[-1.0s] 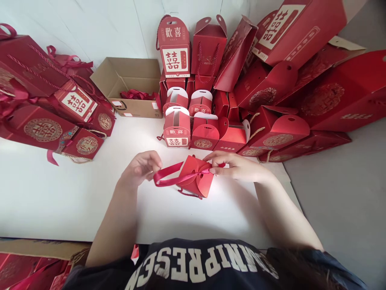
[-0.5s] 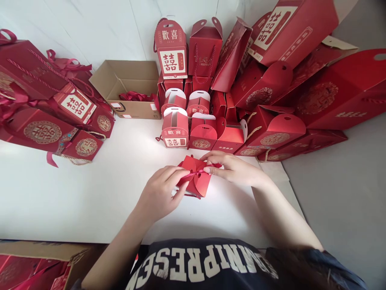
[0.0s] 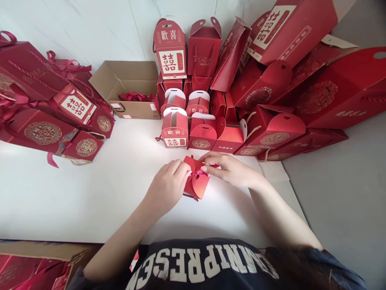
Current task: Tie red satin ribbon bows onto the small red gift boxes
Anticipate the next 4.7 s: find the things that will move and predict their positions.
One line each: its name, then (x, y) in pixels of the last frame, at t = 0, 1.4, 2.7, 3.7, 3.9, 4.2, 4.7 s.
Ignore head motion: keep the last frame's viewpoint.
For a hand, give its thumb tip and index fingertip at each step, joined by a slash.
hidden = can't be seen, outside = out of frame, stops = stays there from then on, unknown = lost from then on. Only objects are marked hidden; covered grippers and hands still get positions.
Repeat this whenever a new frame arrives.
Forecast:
small red gift box with cord handle: (195, 178) (194, 179) (194, 178) (190, 177) (190, 181) (197, 169) (191, 164)
red satin ribbon: (196, 173) (196, 176) (195, 175) (191, 174) (195, 170) (197, 162) (197, 158)
left hand: (186, 173)/(188, 177) (185, 169)/(177, 180) (186, 174)/(172, 185) (175, 183)/(176, 183) (181, 178)/(181, 181) (189, 165)/(191, 164) (190, 157)/(189, 160)
right hand: (203, 168)/(203, 175) (202, 173)/(214, 180) (203, 171)/(209, 178) (202, 168)/(208, 173) (203, 162)/(206, 167) (209, 157)/(216, 164) (206, 153)/(212, 161)

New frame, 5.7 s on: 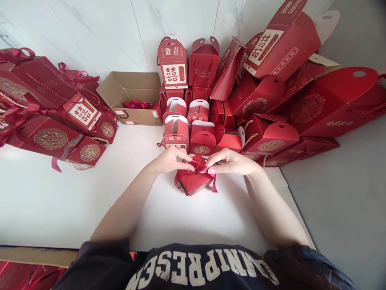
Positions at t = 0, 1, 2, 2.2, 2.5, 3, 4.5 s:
left hand: (195, 170)/(197, 164) (196, 168)/(195, 170) (181, 175)/(171, 179) (190, 172)/(179, 179) (193, 171)/(183, 176) (187, 167)/(178, 173) (187, 168)/(175, 170)
right hand: (210, 173)/(202, 173) (196, 171)/(197, 162) (199, 177)/(206, 177) (201, 171)/(212, 178) (203, 173)/(211, 179) (205, 167)/(214, 172) (207, 165)/(217, 169)

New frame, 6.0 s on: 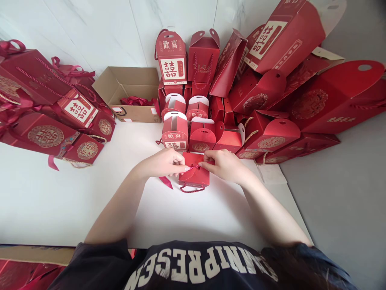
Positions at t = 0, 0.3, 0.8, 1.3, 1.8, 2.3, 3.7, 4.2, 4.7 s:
left hand: (187, 170)/(179, 175) (188, 175)/(188, 178) (197, 168)/(197, 168) (196, 163)/(197, 166) (193, 164)/(197, 161) (193, 171)/(196, 166) (192, 161)/(185, 161) (195, 167)/(188, 161) (188, 166)/(192, 168)
right hand: (201, 163)/(210, 166) (201, 163)/(210, 166) (201, 163)/(209, 166) (200, 162)/(208, 168) (205, 165)/(204, 171) (196, 165)/(187, 164) (194, 164)/(195, 165) (197, 166)/(194, 169) (198, 166)/(194, 165)

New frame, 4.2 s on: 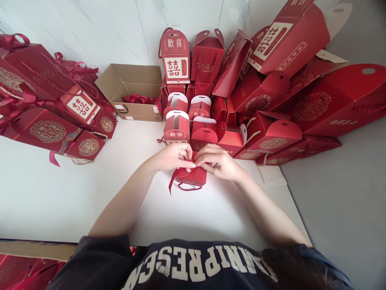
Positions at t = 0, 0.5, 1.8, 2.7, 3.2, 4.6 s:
left hand: (197, 166)/(190, 160) (189, 165)/(193, 167) (187, 169)/(192, 166) (184, 167)/(186, 172) (185, 171)/(178, 169) (178, 177)/(189, 180)
right hand: (199, 165)/(196, 168) (200, 164)/(196, 164) (192, 166)/(188, 164) (191, 162)/(192, 165) (191, 165)/(191, 166) (204, 153)/(197, 154)

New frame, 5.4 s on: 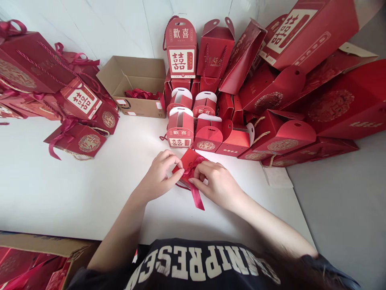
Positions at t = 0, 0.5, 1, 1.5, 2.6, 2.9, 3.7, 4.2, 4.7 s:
red satin ribbon: (191, 174) (191, 168) (194, 170) (192, 173) (190, 177) (190, 177) (183, 176) (183, 174) (184, 172)
left hand: (181, 170)/(182, 172) (182, 165)/(180, 170) (180, 179)/(188, 168) (180, 173)/(182, 174) (183, 166)/(176, 177) (182, 165)/(172, 178) (181, 164)/(176, 176) (182, 163)/(173, 176) (182, 161)/(174, 176)
right hand: (193, 179)/(200, 183) (202, 175)/(208, 180) (206, 158)/(204, 163) (195, 165)/(200, 167) (196, 170)/(201, 177) (196, 165)/(203, 173) (192, 179)/(198, 177) (196, 172)/(202, 176) (199, 168)/(211, 176)

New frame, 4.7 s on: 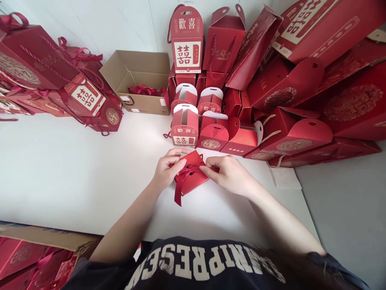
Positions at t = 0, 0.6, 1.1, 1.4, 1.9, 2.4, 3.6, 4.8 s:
left hand: (185, 159)/(177, 174) (184, 159)/(178, 172) (191, 171)/(178, 174) (190, 171)/(178, 174) (178, 159)/(176, 170) (173, 153)/(173, 167) (174, 154)/(169, 167) (178, 153)/(182, 155)
right hand: (203, 167)/(215, 176) (227, 159)/(220, 162) (200, 173)/(202, 171) (197, 173)/(203, 178) (201, 163)/(204, 172) (203, 161)/(207, 170) (203, 161)/(207, 169) (200, 171)/(195, 177)

